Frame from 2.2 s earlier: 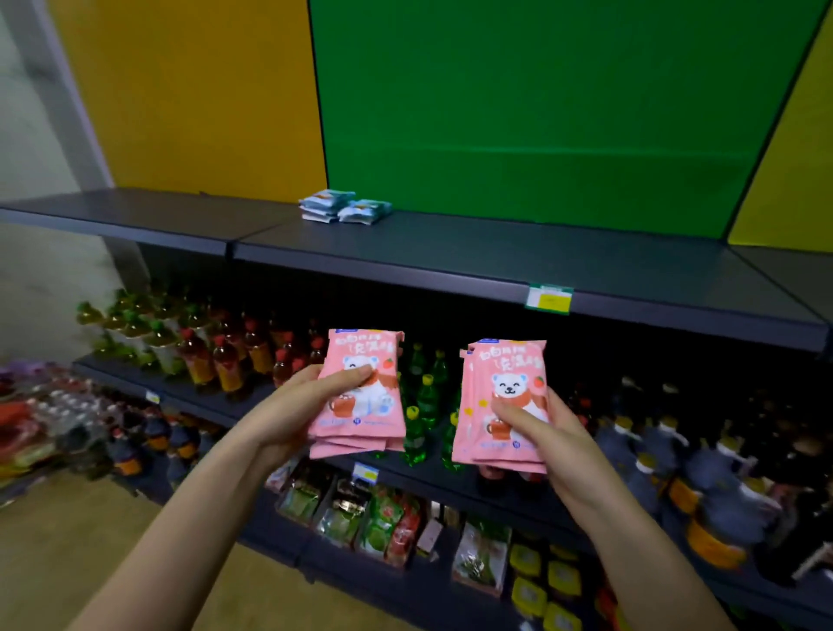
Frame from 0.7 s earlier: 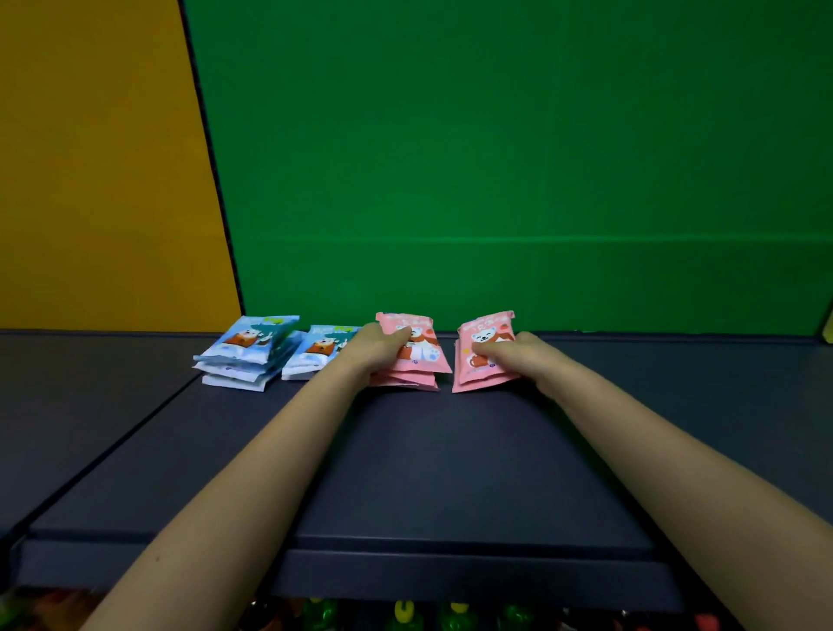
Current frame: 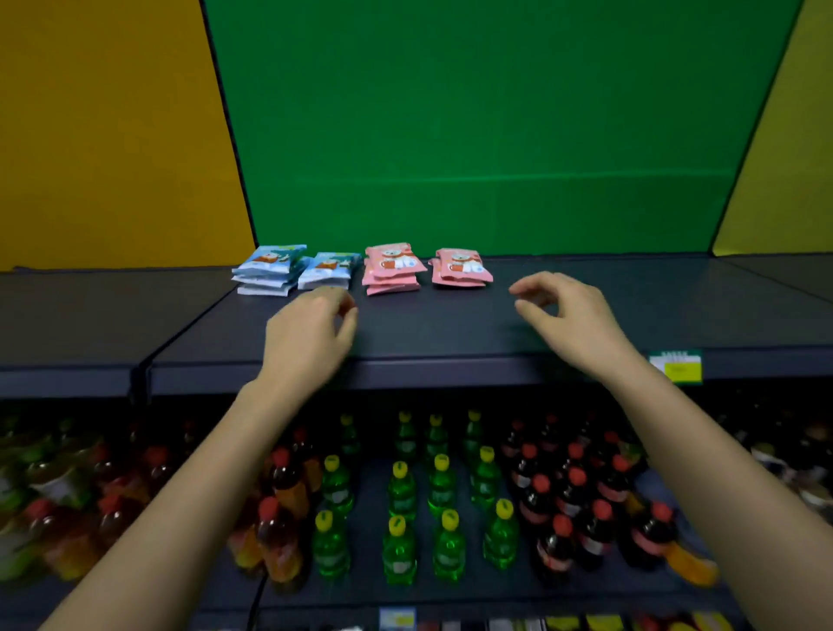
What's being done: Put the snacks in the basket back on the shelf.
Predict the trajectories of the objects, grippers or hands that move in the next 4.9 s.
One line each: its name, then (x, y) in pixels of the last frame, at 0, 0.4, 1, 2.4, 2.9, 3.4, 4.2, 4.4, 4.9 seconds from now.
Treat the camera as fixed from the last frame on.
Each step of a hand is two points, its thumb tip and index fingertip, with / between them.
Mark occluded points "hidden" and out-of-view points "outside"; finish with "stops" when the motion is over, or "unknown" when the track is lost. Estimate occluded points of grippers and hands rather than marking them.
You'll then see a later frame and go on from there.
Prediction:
left hand: (352, 307)/(348, 308) (360, 583)/(351, 577) outside outside outside outside outside outside outside
right hand: (518, 302)/(509, 290) (630, 586)/(611, 560) outside outside outside outside outside outside outside

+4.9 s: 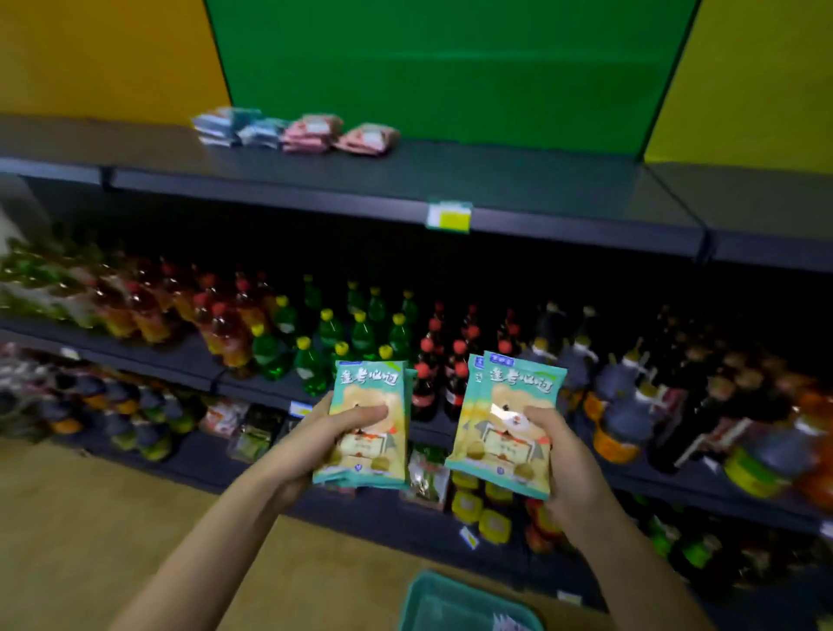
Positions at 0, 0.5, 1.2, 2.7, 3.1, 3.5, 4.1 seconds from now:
stack of teal-yellow bear packets: (509, 424) (297, 242) (442, 115) (461, 152) stops
stack of teal-yellow bear packets: (367, 424) (183, 243) (383, 114) (413, 140) stops
left hand: (388, 420)/(386, 406) (199, 228)/(205, 242) (388, 107)/(391, 114) (250, 279)/(245, 282) (245, 478)/(238, 475) (398, 582)/(394, 574) (437, 621)/(436, 616)
right hand: (514, 409)/(498, 401) (349, 240)/(325, 243) (465, 114)/(454, 114) (428, 318)/(434, 307) (462, 595)/(467, 568) outside outside

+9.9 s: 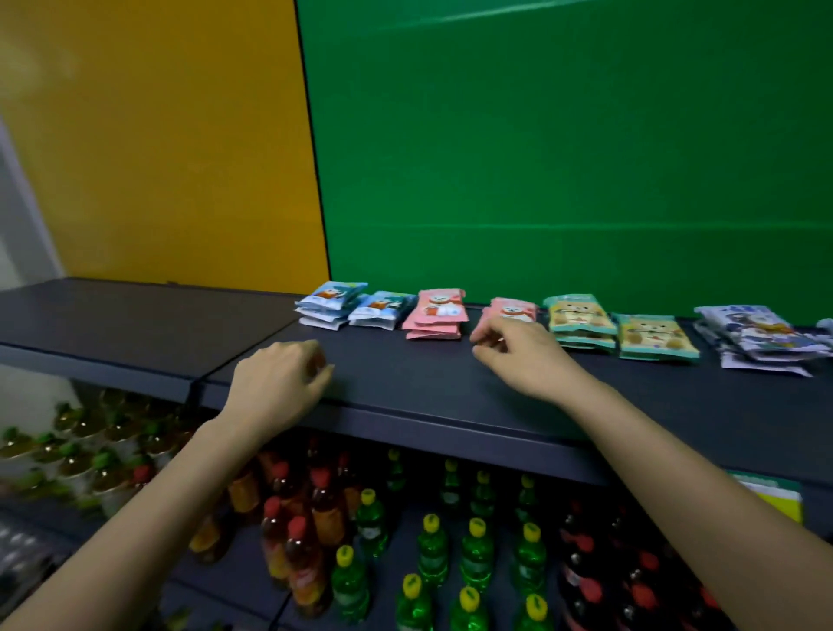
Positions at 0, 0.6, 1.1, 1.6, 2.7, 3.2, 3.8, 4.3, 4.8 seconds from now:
blue bear packet: (332, 295) (332, 295) (341, 297) (340, 292) (288, 341) stops
blue bear packet: (383, 307) (383, 307) (378, 307) (382, 305) (351, 358) stops
left hand: (336, 356)/(322, 355) (308, 286)/(297, 285) (357, 293)/(330, 304) (344, 278)/(327, 277) (288, 318)/(277, 312) (339, 295)/(339, 280) (341, 294)/(338, 281) (371, 267)/(369, 277) (465, 300)/(428, 286)
right hand: (473, 342)/(468, 337) (383, 282)/(392, 272) (364, 296)/(402, 285) (367, 297)/(393, 302) (338, 326)/(372, 349) (368, 307)/(385, 305) (365, 306)/(380, 306) (472, 282)/(481, 279) (489, 308)/(528, 303)

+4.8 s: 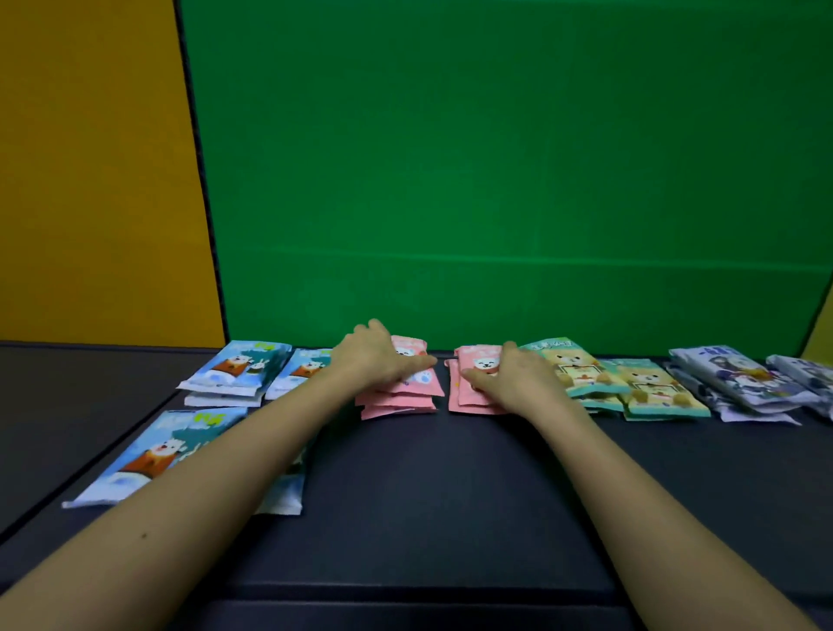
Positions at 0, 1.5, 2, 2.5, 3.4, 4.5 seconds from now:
pink bear packet: (406, 367) (397, 481) stops
pink bear packet: (483, 371) (509, 472) stops
teal-yellow bear packet: hidden (576, 367) (576, 367) (576, 367) (576, 367) (618, 359)
teal-yellow bear packet: hidden hidden hidden hidden (661, 390) (685, 372)
left hand: (434, 356)/(375, 336) (379, 386)/(360, 376) (373, 374)/(382, 375) (374, 365)/(383, 367) (515, 337)/(502, 347) (596, 337)/(593, 355)
right hand: (464, 365)/(504, 354) (476, 393)/(488, 379) (407, 382)/(420, 390) (486, 363)/(480, 354) (643, 344)/(635, 333) (693, 347)/(698, 357)

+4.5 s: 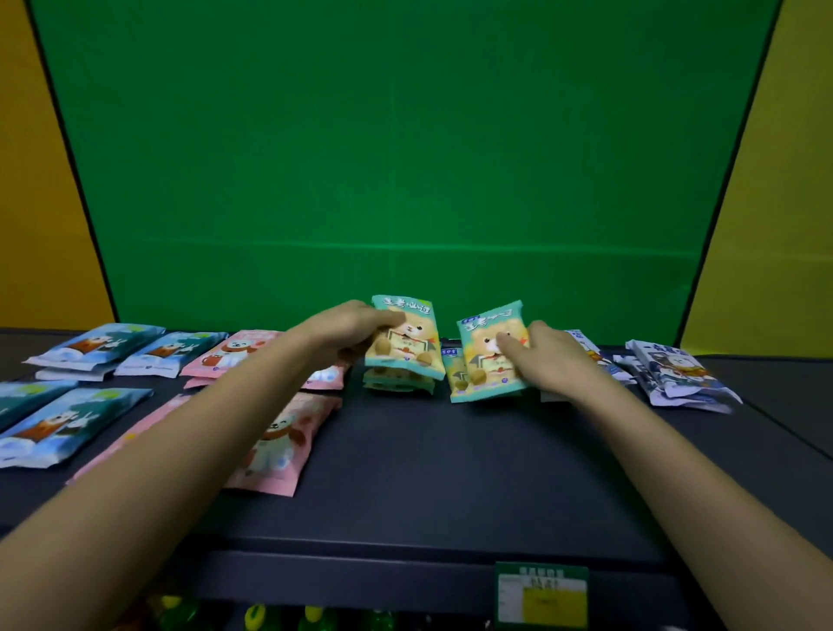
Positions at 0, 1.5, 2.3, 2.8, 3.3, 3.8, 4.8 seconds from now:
stack of teal-yellow bear packets: (454, 368) (466, 369) (525, 371) stops
stack of teal-yellow bear packets: (398, 377) (412, 365) stops
teal-yellow bear packet: (405, 337) (416, 443) stops
teal-yellow bear packet: (492, 351) (505, 462) stops
purple bear packet: hidden (575, 356) (575, 356) (577, 356) (575, 355) (599, 353) (599, 470)
purple bear packet: hidden (677, 367) (677, 367) (672, 368) (666, 368) (700, 357) (724, 471)
left hand: (406, 317)/(389, 334) (412, 364)/(401, 363) (576, 342)/(541, 354) (587, 358)/(550, 359) (587, 356)/(554, 355) (629, 344)/(596, 344) (569, 358)/(541, 356)
right hand: (497, 327)/(521, 338) (458, 383)/(455, 361) (675, 348)/(692, 350) (657, 364)/(720, 379) (657, 364)/(707, 381) (703, 352)/(754, 363) (619, 366)/(612, 370)

